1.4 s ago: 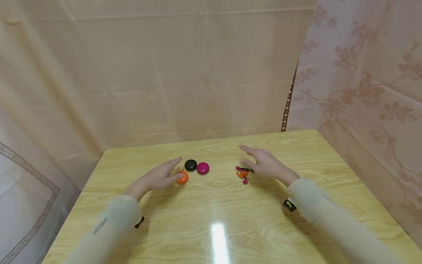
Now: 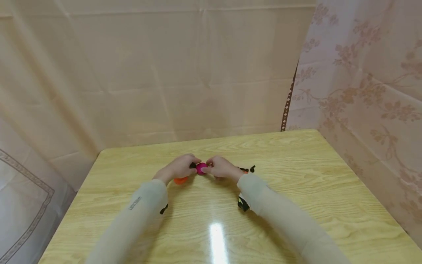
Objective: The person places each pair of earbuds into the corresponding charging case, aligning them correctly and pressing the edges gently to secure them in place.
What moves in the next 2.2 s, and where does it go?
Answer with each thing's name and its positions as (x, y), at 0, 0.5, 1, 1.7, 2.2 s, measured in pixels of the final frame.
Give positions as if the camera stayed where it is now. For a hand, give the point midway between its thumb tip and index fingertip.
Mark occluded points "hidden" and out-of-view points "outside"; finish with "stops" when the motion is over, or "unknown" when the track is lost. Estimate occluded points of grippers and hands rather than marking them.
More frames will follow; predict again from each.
magenta charging case: (202, 169) (202, 168) (202, 167) (205, 165) (208, 160)
left hand: (200, 167) (200, 170) (200, 170) (204, 167) (208, 162)
right hand: (203, 168) (204, 170) (204, 169) (204, 165) (209, 157)

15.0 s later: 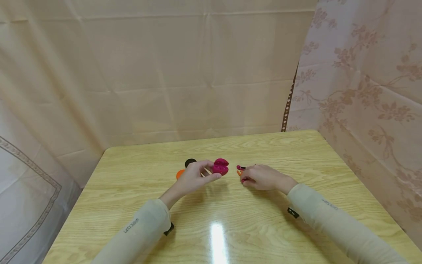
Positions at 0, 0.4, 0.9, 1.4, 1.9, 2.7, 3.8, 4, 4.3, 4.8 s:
magenta earbud: (243, 180) (240, 179) (233, 181) (226, 183) (226, 179) (223, 165) stops
right hand: (243, 184) (240, 183) (233, 184) (225, 186) (224, 182) (225, 167) (226, 166) stops

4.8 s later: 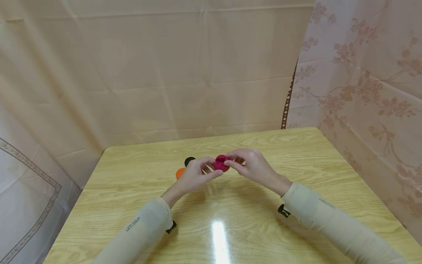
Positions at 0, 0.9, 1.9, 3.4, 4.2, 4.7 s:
right hand: (225, 162) (228, 161) (227, 161) (227, 162) (231, 157) (236, 162)

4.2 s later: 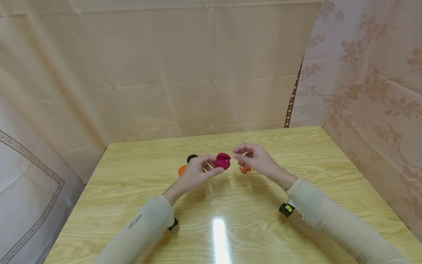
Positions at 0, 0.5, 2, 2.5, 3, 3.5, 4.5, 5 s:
magenta earbud: hidden hidden (242, 163) (242, 165) (241, 165) (241, 164) (241, 158) (237, 156)
right hand: (234, 155) (239, 160) (240, 166) (240, 166) (240, 167) (240, 166) (238, 161) (235, 154)

